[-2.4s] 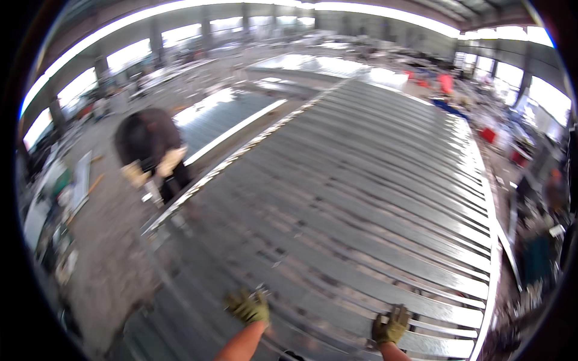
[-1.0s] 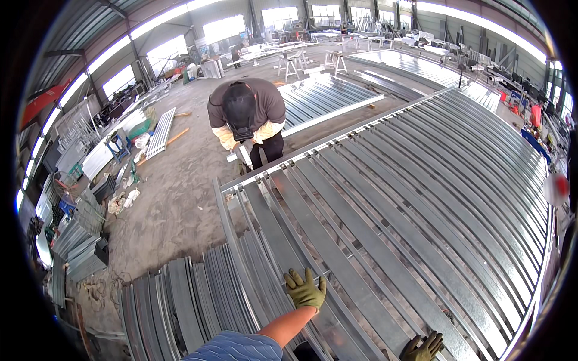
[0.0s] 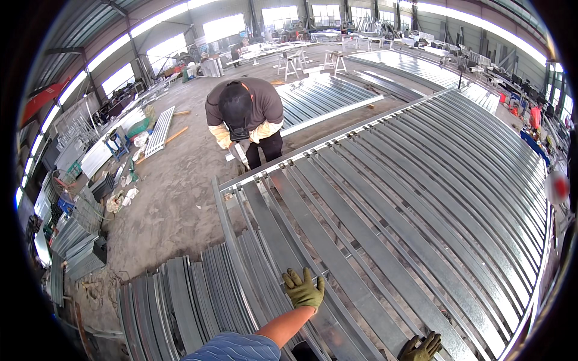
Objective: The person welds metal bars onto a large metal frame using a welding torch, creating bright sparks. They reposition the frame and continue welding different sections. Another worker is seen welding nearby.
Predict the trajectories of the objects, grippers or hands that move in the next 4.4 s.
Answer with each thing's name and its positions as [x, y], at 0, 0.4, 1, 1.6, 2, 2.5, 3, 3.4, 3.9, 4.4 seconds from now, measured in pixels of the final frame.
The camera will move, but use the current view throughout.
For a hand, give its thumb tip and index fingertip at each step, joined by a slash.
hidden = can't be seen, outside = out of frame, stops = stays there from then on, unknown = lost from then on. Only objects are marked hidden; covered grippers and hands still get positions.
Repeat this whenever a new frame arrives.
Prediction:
left hand: [321, 279]/[305, 269] [321, 279]/[304, 269] [321, 279]/[304, 269] [321, 279]/[304, 270] [322, 278]/[306, 269] [322, 282]/[308, 270] [260, 351]/[261, 345] [263, 348]/[267, 341] [269, 333]/[271, 327] [260, 333]/[265, 329]
right hand: [417, 338]/[434, 333] [417, 338]/[434, 333] [418, 338]/[434, 333] [420, 337]/[428, 337] [421, 337]/[433, 333] [416, 338]/[432, 333] outside/[366, 355] outside outside outside

